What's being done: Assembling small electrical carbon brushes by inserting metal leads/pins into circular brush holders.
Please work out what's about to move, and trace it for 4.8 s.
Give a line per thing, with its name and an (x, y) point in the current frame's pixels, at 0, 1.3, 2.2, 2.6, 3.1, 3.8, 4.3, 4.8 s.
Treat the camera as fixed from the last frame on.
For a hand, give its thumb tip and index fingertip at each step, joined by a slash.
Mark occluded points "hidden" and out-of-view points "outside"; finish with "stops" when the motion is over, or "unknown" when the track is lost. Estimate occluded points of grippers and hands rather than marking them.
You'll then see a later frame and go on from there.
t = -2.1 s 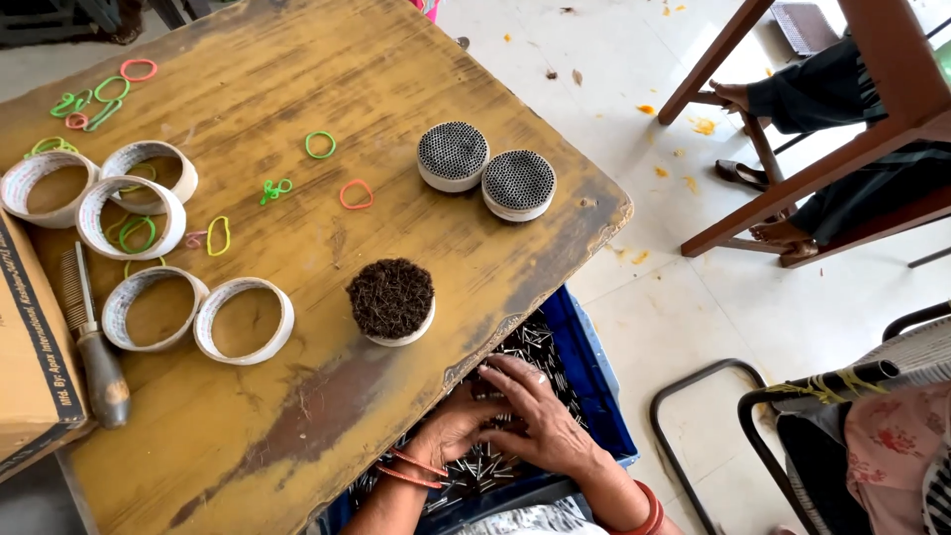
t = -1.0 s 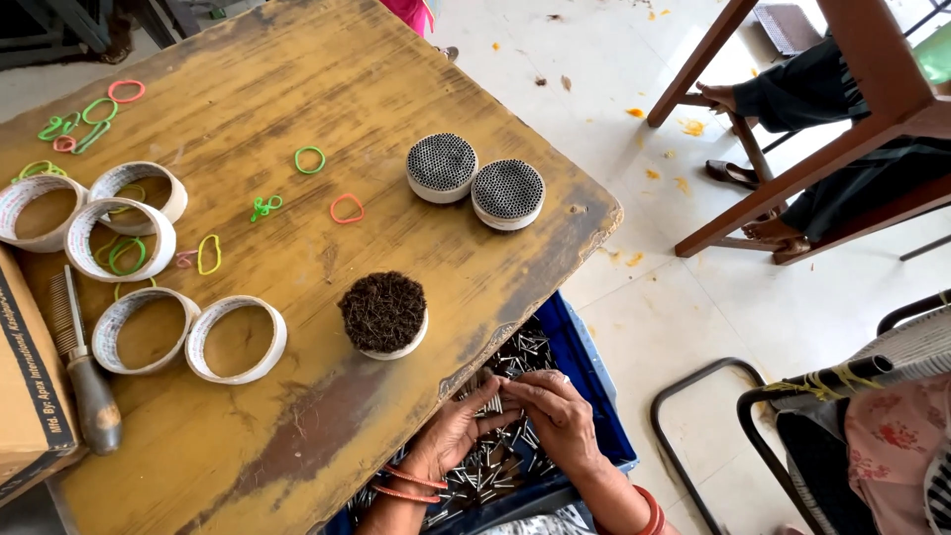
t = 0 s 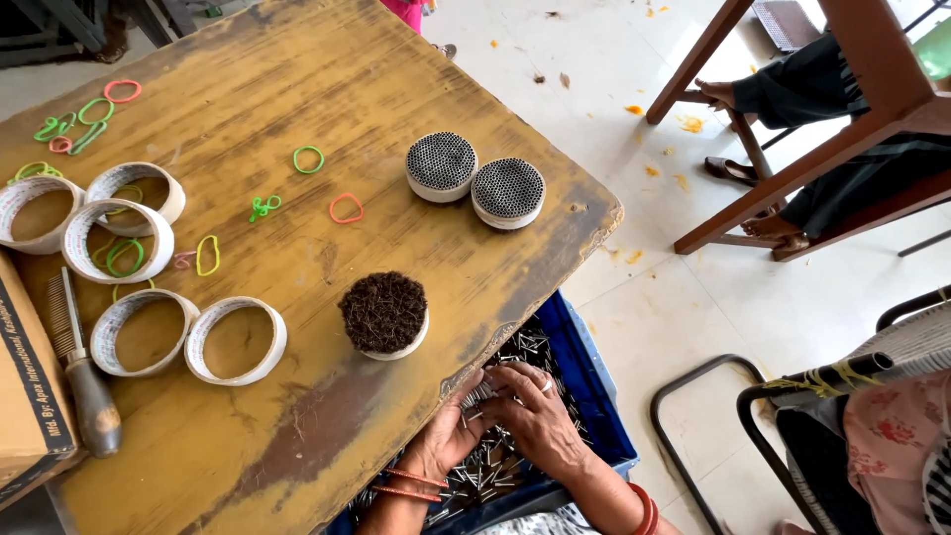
bunch of metal pins with brown bristle tips: (480, 395) (500, 401) (497, 391) (495, 387) (511, 397) (477, 280) (461, 278) (461, 278)
left hand: (475, 374)/(478, 364) (510, 412)/(512, 364) (513, 429)/(511, 398) (508, 410)/(498, 376) (506, 422)/(505, 404) (486, 375)/(445, 302) (276, 444)/(276, 396) unknown
right hand: (495, 421)/(486, 406) (514, 398)/(510, 388) (487, 453)/(468, 397) (501, 433)/(504, 377) (516, 409)/(512, 397) (526, 404)/(521, 393) (520, 411)/(516, 399) (507, 419)/(504, 409)

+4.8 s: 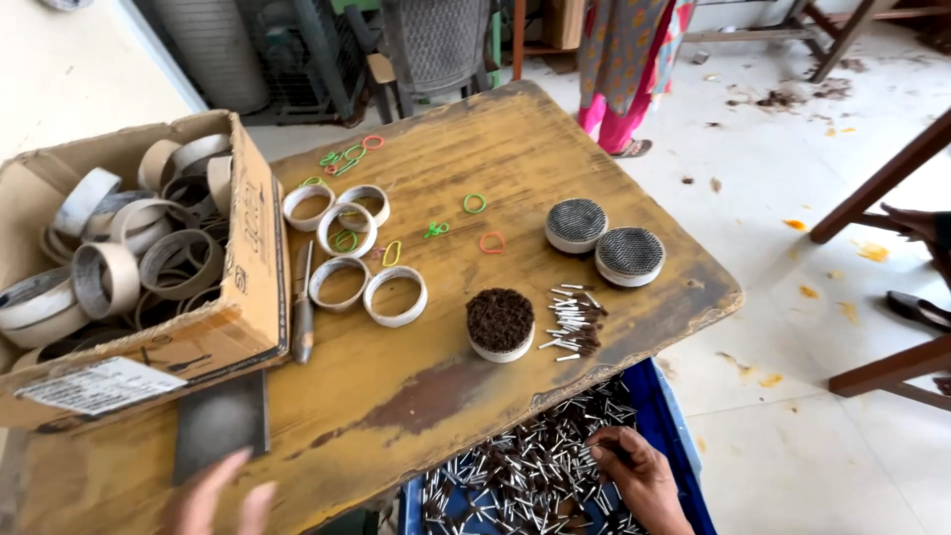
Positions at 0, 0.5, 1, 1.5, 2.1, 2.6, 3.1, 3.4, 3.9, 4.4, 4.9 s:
white ring packed with brown bristle brushes: (499, 324) (507, 314) (514, 321) (494, 321) (503, 311) (507, 301) (507, 301) (507, 301) (505, 312) stops
bunch of metal pins with brown bristle tips: (574, 322) (574, 322) (574, 322) (574, 322) (572, 318) (578, 311) (532, 339) (539, 337) hidden hidden hidden
right hand: (594, 451)/(593, 441) (540, 395)/(540, 387) (524, 353)/(515, 338) (482, 365)/(482, 286) (576, 339)/(570, 296) (585, 315)/(586, 301) (543, 339)/(539, 326) (537, 333)/(532, 310) (560, 353)/(547, 348) (527, 355)/(510, 339) (528, 356)/(509, 339)

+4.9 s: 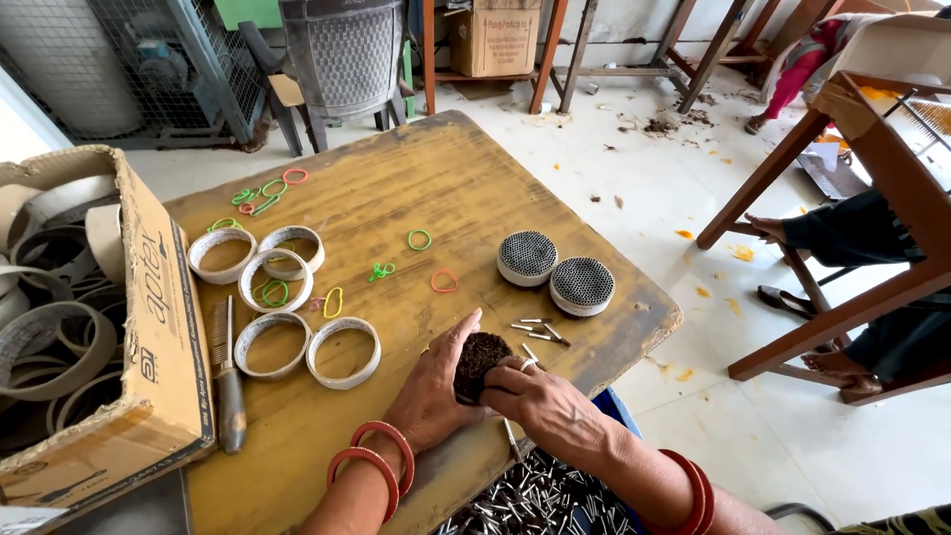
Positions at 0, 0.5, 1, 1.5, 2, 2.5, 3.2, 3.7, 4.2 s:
white ring packed with brown bristle brushes: (480, 367) (486, 368) (482, 368) (477, 375) (474, 370) (461, 354) stops
left hand: (492, 415)/(474, 311) (498, 420)/(477, 308) (507, 417)/(464, 302) (508, 407)/(438, 293) (498, 409)/(434, 293) (493, 402)/(414, 293) (487, 387)/(419, 297) (476, 366)/(429, 303) (479, 404)/(495, 378)
right hand: (507, 414)/(484, 396) (509, 416)/(488, 403) (517, 399)/(492, 392) (472, 433)/(475, 314) (509, 368)/(487, 305) (485, 366)/(502, 278) (534, 377)/(530, 357) (506, 415)/(489, 400) (522, 413)/(517, 398)

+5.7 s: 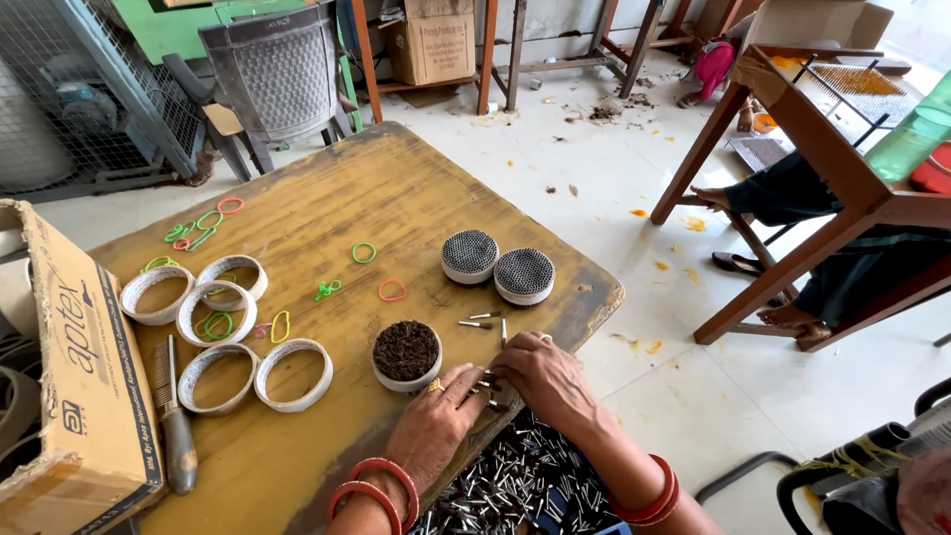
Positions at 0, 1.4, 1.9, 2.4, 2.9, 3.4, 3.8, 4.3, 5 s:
small bunch of metal pins with brown bristle tips: (489, 385) (481, 377) (472, 376) (476, 373) (456, 387) (474, 398) (423, 396) hidden hidden
left hand: (464, 416)/(480, 393) (455, 366)/(460, 321) (443, 344)/(451, 307) (473, 396)/(456, 350) (427, 378)/(431, 368) (440, 394)/(393, 307) (436, 399)/(436, 335) (449, 411)/(407, 310) (444, 408)/(389, 302)
right hand: (501, 367)/(499, 358) (519, 329)/(500, 306) (472, 401)/(475, 325) (487, 372)/(485, 363) (469, 380)/(463, 372) (480, 392)/(465, 390) (433, 388)/(421, 393) (445, 401)/(421, 394) (442, 385)/(427, 386)

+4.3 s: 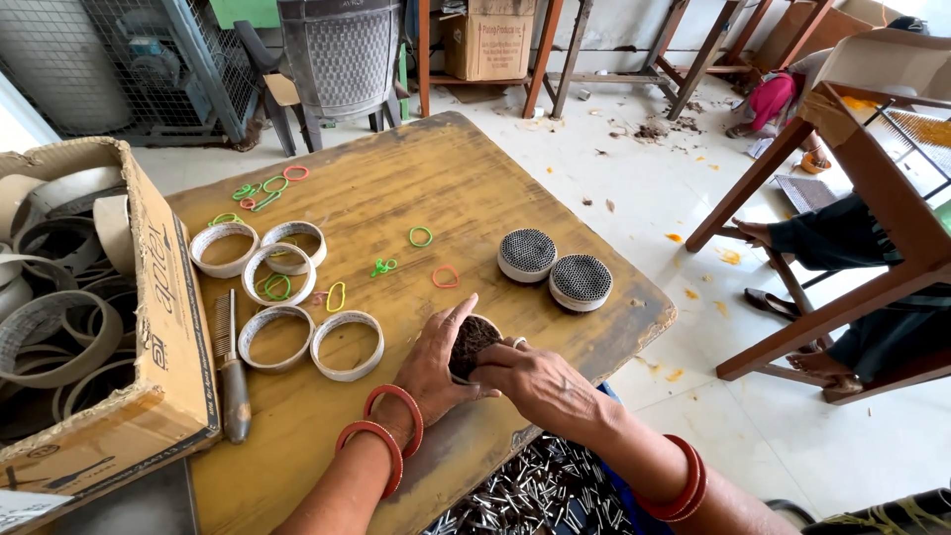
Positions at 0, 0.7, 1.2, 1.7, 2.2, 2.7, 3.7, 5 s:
white ring packed with brown bristle brushes: (474, 349) (472, 349) (459, 360) (460, 354) (468, 357) (465, 366) (455, 352) (471, 369)
left hand: (498, 399)/(470, 294) (495, 395)/(454, 284) (494, 390)/(424, 281) (489, 386)/(422, 282) (469, 389)/(449, 315) (463, 406)/(443, 326) (423, 392)/(432, 320) (484, 404)/(474, 320)
right hand: (500, 389)/(477, 378) (498, 373)/(483, 371) (454, 421)/(459, 306) (454, 410)/(459, 305) (488, 385)/(468, 305) (487, 402)/(469, 321) (468, 389)/(447, 307) (493, 410)/(463, 369)

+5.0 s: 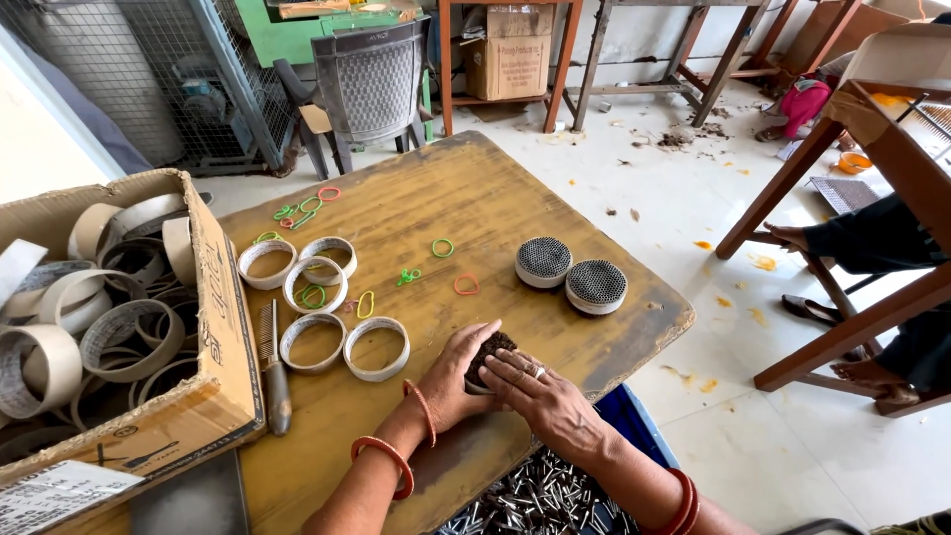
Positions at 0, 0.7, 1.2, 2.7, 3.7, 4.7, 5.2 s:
left hand: (505, 402)/(494, 322) (507, 409)/(474, 308) (517, 415)/(464, 308) (490, 370)/(449, 295) (425, 358)/(361, 277) (520, 411)/(451, 307) (502, 425)/(459, 334)
right hand: (512, 405)/(483, 367) (530, 402)/(492, 357) (470, 436)/(474, 338) (525, 364)/(531, 324) (523, 376)/(530, 333) (485, 412)/(488, 320) (479, 402)/(480, 330)

